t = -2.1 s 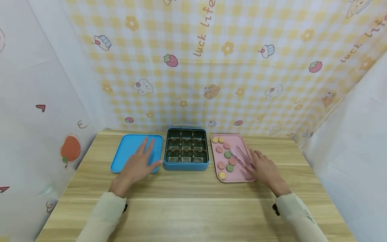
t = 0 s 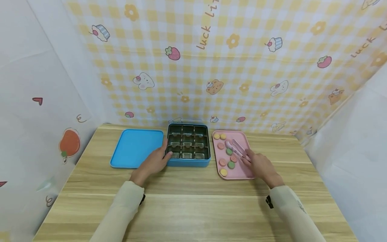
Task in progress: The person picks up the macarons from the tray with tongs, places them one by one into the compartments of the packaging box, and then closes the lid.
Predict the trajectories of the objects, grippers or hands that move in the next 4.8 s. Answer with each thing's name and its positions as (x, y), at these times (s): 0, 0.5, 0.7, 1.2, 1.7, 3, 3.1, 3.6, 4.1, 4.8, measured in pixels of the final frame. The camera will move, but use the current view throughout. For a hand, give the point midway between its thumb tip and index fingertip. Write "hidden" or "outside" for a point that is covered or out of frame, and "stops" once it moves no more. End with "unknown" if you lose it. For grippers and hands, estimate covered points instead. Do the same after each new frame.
pink tongs: (238, 151) (237, 150) (237, 149) (231, 142) (217, 137) (217, 137) (220, 138) (231, 142) stops
pink macaron: (229, 143) (229, 142) (228, 142) (222, 135) (208, 129) (199, 135) stops
right hand: (243, 155) (241, 155) (240, 154) (234, 148) (219, 145) (220, 146) (223, 146) (233, 149) (235, 154) (234, 153)

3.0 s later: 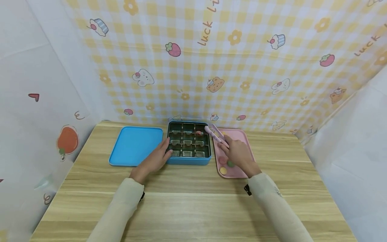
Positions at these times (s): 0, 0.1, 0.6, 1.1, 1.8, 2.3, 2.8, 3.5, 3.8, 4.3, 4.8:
pink tongs: (217, 135) (220, 137) (231, 141) (232, 143) (231, 143) (230, 140) (223, 140) (215, 145) (214, 145) (214, 146) (218, 144)
yellow macaron: (223, 135) (223, 135) (223, 135) (223, 135) (223, 135) (221, 132) (214, 130) (204, 136) (203, 137) (202, 138) (201, 143)
right hand: (220, 144) (223, 144) (233, 147) (235, 152) (234, 151) (232, 147) (226, 148) (218, 149) (218, 150) (217, 150) (222, 150)

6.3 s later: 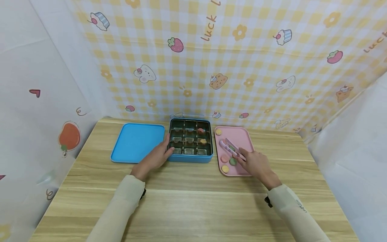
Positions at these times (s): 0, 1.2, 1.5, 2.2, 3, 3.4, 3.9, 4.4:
pink tongs: (232, 150) (229, 147) (226, 147) (220, 151) (216, 153) (219, 151) (232, 150) (242, 153)
pink macaron: (223, 143) (219, 139) (215, 139) (208, 144) (204, 149) (202, 152) stops
right hand: (235, 155) (233, 152) (230, 153) (225, 157) (223, 162) (225, 160) (236, 156) (246, 159)

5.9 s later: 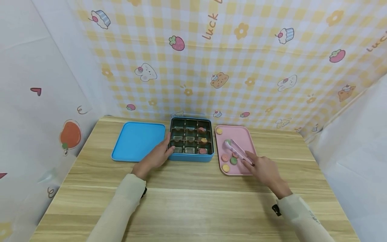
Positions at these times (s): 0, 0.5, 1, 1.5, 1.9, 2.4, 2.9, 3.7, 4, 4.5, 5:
pink tongs: (239, 152) (228, 150) (217, 150) (206, 151) (204, 152) (204, 153) (219, 149) (240, 164) (240, 164) (239, 163) (238, 160)
green macaron: (228, 143) (218, 142) (207, 141) (194, 144) (192, 146) (190, 150) stops
right hand: (243, 157) (233, 157) (223, 158) (211, 159) (209, 159) (209, 160) (224, 158) (245, 170) (245, 170) (244, 169) (243, 166)

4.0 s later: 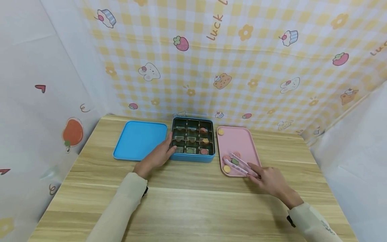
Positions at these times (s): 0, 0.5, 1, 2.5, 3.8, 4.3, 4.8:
pink tongs: (241, 165) (240, 165) (239, 161) (226, 145) (206, 140) (203, 141) (207, 135)
pink macaron: (227, 159) (226, 158) (226, 154) (215, 137) (195, 135) (192, 136) (192, 139)
right hand: (247, 172) (245, 170) (245, 167) (231, 152) (210, 146) (207, 146) (213, 142)

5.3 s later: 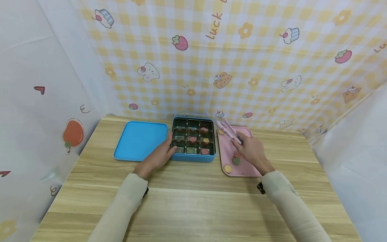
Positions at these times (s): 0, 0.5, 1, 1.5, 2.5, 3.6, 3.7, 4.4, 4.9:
pink tongs: (229, 132) (232, 140) (231, 139) (230, 137) (215, 132) (205, 133) (205, 133) (216, 134) (230, 141)
yellow macaron: (221, 132) (221, 132) (221, 132) (222, 128) (205, 123) (197, 125) (196, 125) (194, 128) (194, 128)
right hand: (231, 139) (236, 144) (234, 144) (234, 142) (217, 137) (209, 141) (209, 141) (219, 141) (234, 148)

